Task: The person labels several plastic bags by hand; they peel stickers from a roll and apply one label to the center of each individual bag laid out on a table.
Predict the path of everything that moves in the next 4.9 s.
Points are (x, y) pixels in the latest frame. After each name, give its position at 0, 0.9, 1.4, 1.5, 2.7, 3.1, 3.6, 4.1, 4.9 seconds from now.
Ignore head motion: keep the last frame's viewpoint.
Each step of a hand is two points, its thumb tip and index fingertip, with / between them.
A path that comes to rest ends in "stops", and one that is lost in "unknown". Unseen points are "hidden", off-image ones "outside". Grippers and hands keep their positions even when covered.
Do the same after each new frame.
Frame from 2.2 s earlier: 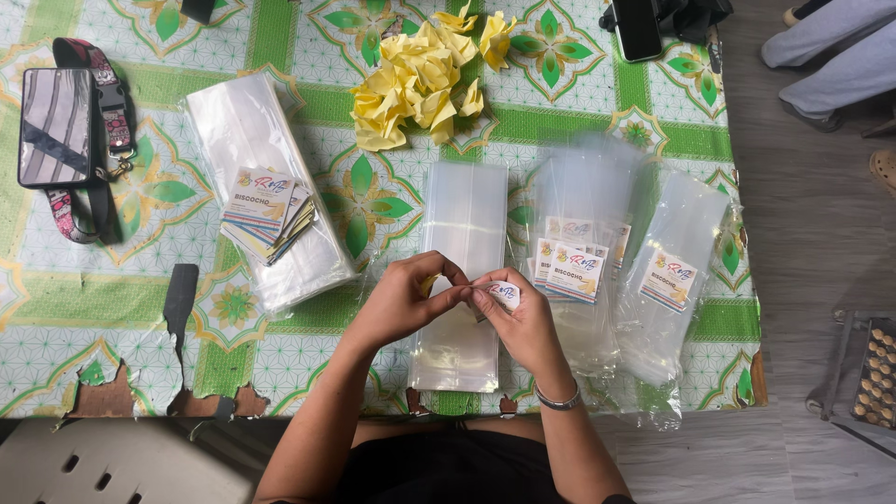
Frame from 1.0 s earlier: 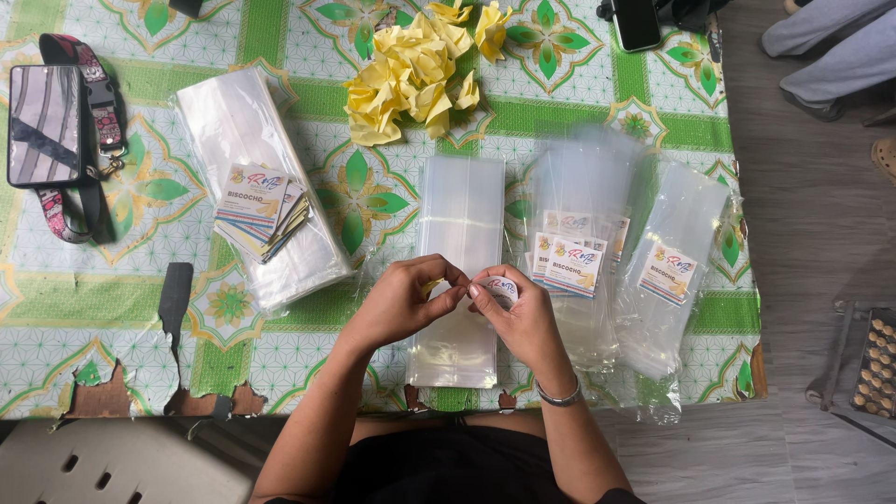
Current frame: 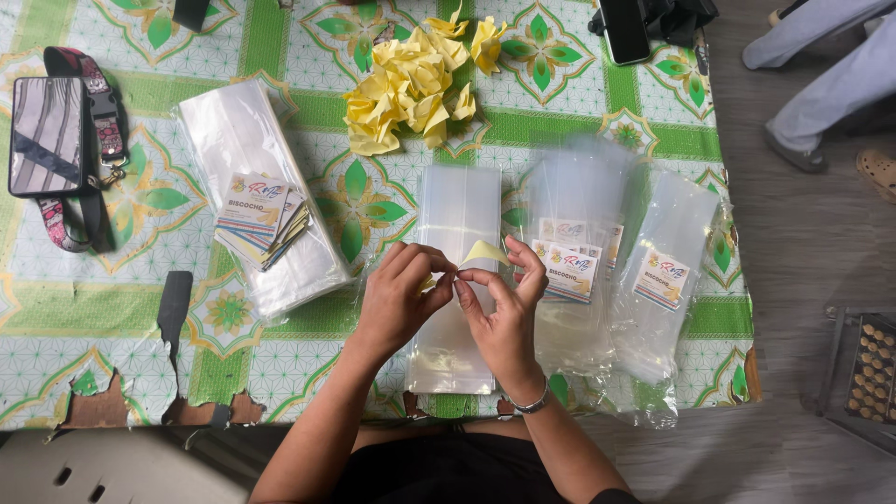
printed Biscocho sticker: (482, 260) (468, 284) (478, 288) (481, 287) (458, 267) (458, 273) (457, 275) (449, 281) (556, 240)
clear plastic bag: (456, 273) (456, 273) (456, 273) (456, 273) (456, 273) (456, 273) (456, 273) (482, 282) (582, 240)
yellow sticker backing paper: (484, 252) (410, 293) hidden hidden (415, 264) (419, 269) hidden hidden hidden
left hand: (452, 279)/(445, 270) (384, 284)/(384, 279) (473, 308)/(454, 293) (470, 302)/(457, 292) (437, 276)/(426, 270) (439, 281)/(426, 275) (432, 218)/(409, 198) (477, 309)/(477, 290) (448, 343)/(462, 324)
right hand: (456, 287)/(464, 277) (498, 289)/(502, 287) (502, 300)/(505, 299) (499, 299)/(502, 297) (478, 279)/(486, 281) (477, 285)/(489, 286) (474, 294)/(489, 247) (483, 277)/(501, 257) (603, 248)/(617, 234)

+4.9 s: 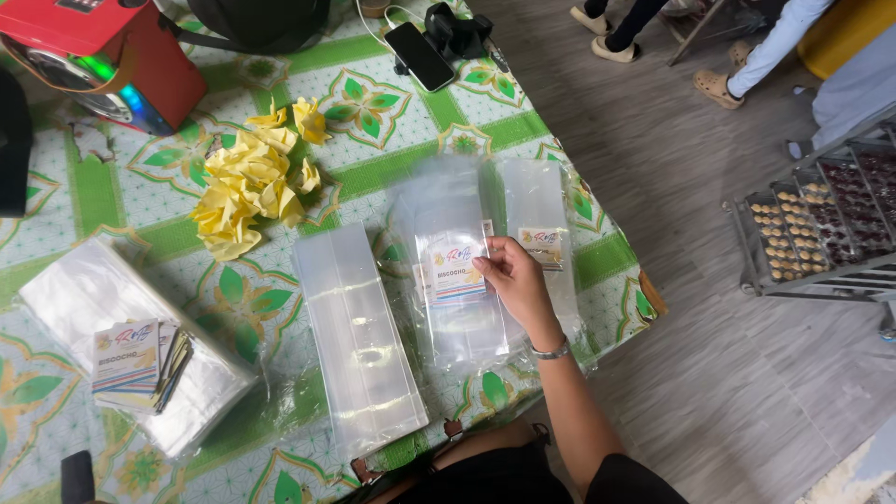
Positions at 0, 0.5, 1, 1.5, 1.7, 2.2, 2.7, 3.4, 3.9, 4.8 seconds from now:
yellow sticker backing paper: hidden hidden (405, 432) hidden hidden hidden (212, 164) hidden hidden hidden
small bunch of printed stickers: hidden hidden hidden hidden hidden hidden hidden hidden (119, 358) (376, 369)
left hand: (324, 438)/(337, 411) (351, 416)/(369, 392) (365, 356)/(385, 339) (437, 375)/(427, 335) (435, 398)/(429, 353) (421, 416)/(425, 430) (205, 162)/(241, 209) (149, 330)/(130, 322) (157, 371)/(135, 356) (357, 376)/(322, 348)
right hand: (477, 264)/(485, 245) (461, 284)/(467, 261) (428, 355)/(359, 367) (428, 343)/(369, 337) (463, 335)/(401, 312) (456, 422)/(434, 348) (398, 380)/(394, 370) (407, 355)/(405, 353) (383, 385)/(384, 386) (370, 370)/(355, 351)

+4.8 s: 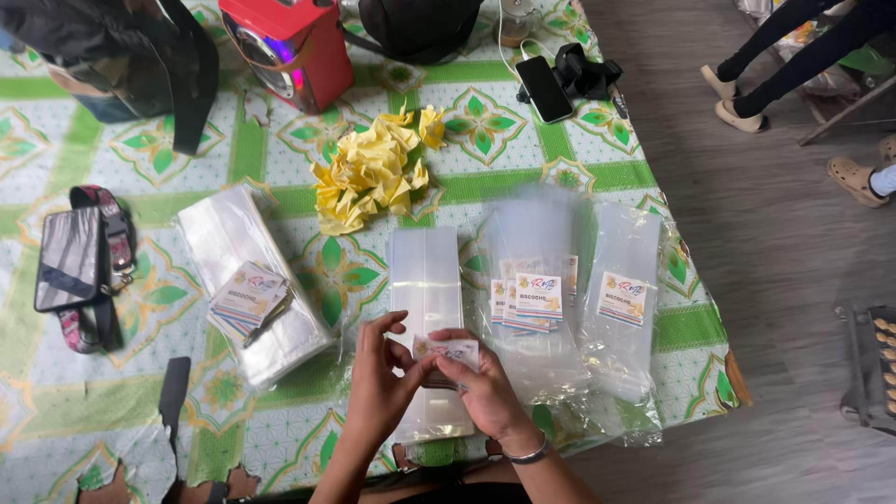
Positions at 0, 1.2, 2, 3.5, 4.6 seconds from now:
printed Biscocho sticker: hidden hidden hidden (393, 215) (431, 314)
small bunch of printed stickers: (448, 358) (455, 348) (455, 235) (459, 238) (481, 309)
left hand: (431, 359)/(409, 324) (427, 352)/(425, 344) (408, 245)/(408, 230) (401, 244)/(389, 231) (408, 313)/(404, 309)
right hand: (443, 358)/(434, 337) (438, 352)/(434, 346) (424, 238)/(426, 231) (417, 241)/(438, 225) (449, 316)/(463, 302)

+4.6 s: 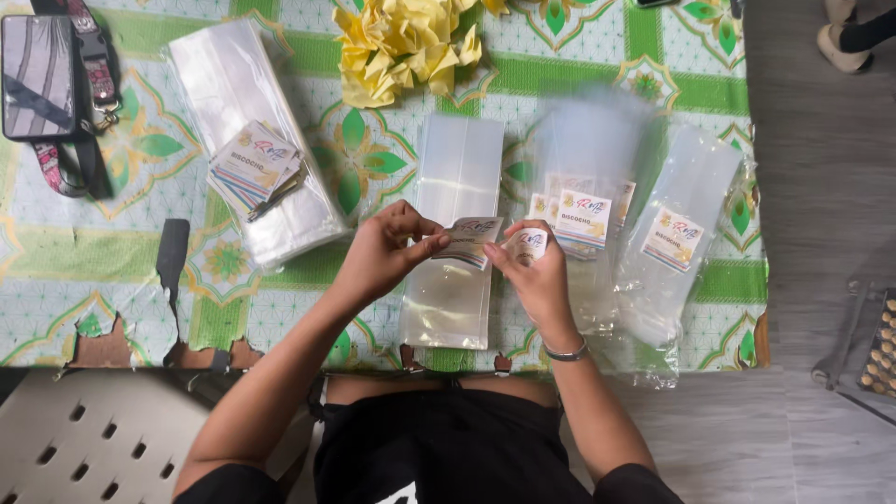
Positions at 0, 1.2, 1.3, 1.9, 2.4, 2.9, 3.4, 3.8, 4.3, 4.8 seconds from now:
clear plastic bag: (454, 230) (454, 230) (454, 230) (454, 247) (554, 146) (556, 215) stops
printed Biscocho sticker: (468, 241) (460, 254) (463, 254) (449, 272) (548, 155) (552, 223) stops
printed Biscocho sticker: hidden hidden hidden (561, 317) (580, 303) (600, 289) (517, 256) (504, 255) (521, 249) (518, 249)
small bunch of printed stickers: (526, 246) (498, 260) (498, 262) (559, 323) (655, 408) (600, 293) (518, 259) (506, 258) (522, 253) (519, 253)
yellow sticker backing paper: hidden hidden hidden hidden hidden hidden (419, 250) (429, 258) (447, 252) (442, 251)
left hand: (446, 240)/(441, 232) (436, 199)/(420, 179) (451, 247)/(442, 218) (458, 336)/(444, 330) (496, 289)/(511, 270) (517, 280)/(523, 264) (454, 237)/(463, 235) (463, 266)/(461, 258) (477, 255)/(473, 249) (474, 256)/(473, 249)
right hand: (488, 247)/(506, 234) (478, 269)/(472, 236) (478, 271)/(479, 231) (546, 312)/(539, 280) (656, 433)/(690, 384) (572, 285)/(577, 270) (486, 260)/(490, 246) (477, 263)/(481, 247) (491, 250)/(495, 240) (490, 251)/(489, 246)

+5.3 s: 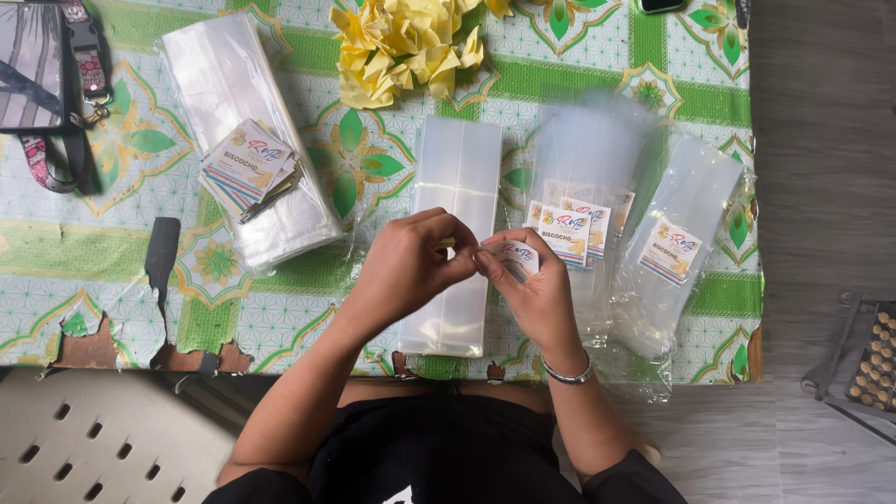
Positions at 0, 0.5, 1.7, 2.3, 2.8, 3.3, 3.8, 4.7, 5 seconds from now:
printed Biscocho sticker: (512, 258) (490, 247) (479, 252) (489, 235) (482, 228) (501, 253) (468, 254) (455, 246) (453, 249)
small bunch of printed stickers: (512, 260) (494, 253) (539, 267) (567, 254) (551, 257) (550, 252) (536, 256) (501, 234) (499, 236)
yellow sticker backing paper: (444, 249) (411, 238) hidden hidden hidden hidden hidden hidden hidden
left hand: (472, 260)/(463, 248) (444, 243)/(440, 237) (461, 278)/(459, 270) (465, 272)/(440, 255) (456, 260)/(445, 251) (461, 267)/(448, 257) (442, 256)/(433, 252) (431, 238)/(419, 238) (431, 241)/(418, 241)
right hand: (483, 260)/(489, 247) (506, 261)/(502, 233) (493, 271)/(515, 260) (526, 257)/(539, 248) (505, 259)/(525, 253) (507, 258)/(522, 250) (491, 260)/(514, 252) (471, 245)/(496, 227) (469, 248)/(494, 230)

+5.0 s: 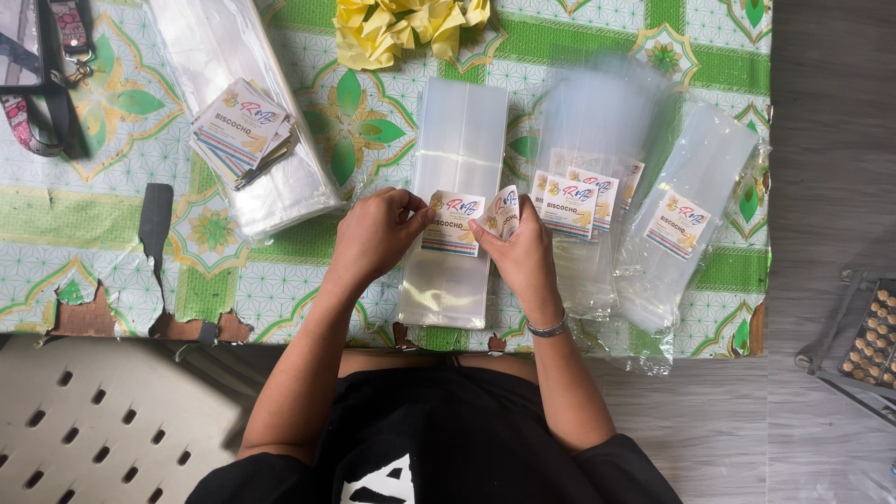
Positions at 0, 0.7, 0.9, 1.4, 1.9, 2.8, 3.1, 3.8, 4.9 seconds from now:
clear plastic bag: (455, 203) (455, 203) (455, 203) (468, 214) (545, 196) (590, 192) stops
printed Biscocho sticker: (454, 223) (451, 232) (461, 237) (468, 233) (534, 210) (586, 199) stops
small bunch of printed stickers: (503, 211) (491, 231) (503, 226) (510, 228) (575, 213) (542, 251) (509, 243) (518, 216) (497, 163)
left hand: (432, 213)/(418, 213) (428, 192)/(413, 179) (432, 294)/(425, 289) (383, 383)/(386, 360) (393, 358)/(406, 349) (518, 236)/(507, 227) (494, 220)/(482, 212) (489, 199)/(486, 202) (479, 195)/(475, 188)
right hand: (471, 223)/(498, 205) (467, 239)/(490, 204) (481, 243)/(515, 213) (493, 232)/(507, 230) (560, 211)/(564, 215) (512, 244)/(517, 233) (505, 259)/(492, 224) (500, 211)/(495, 209) (484, 202)/(496, 191)

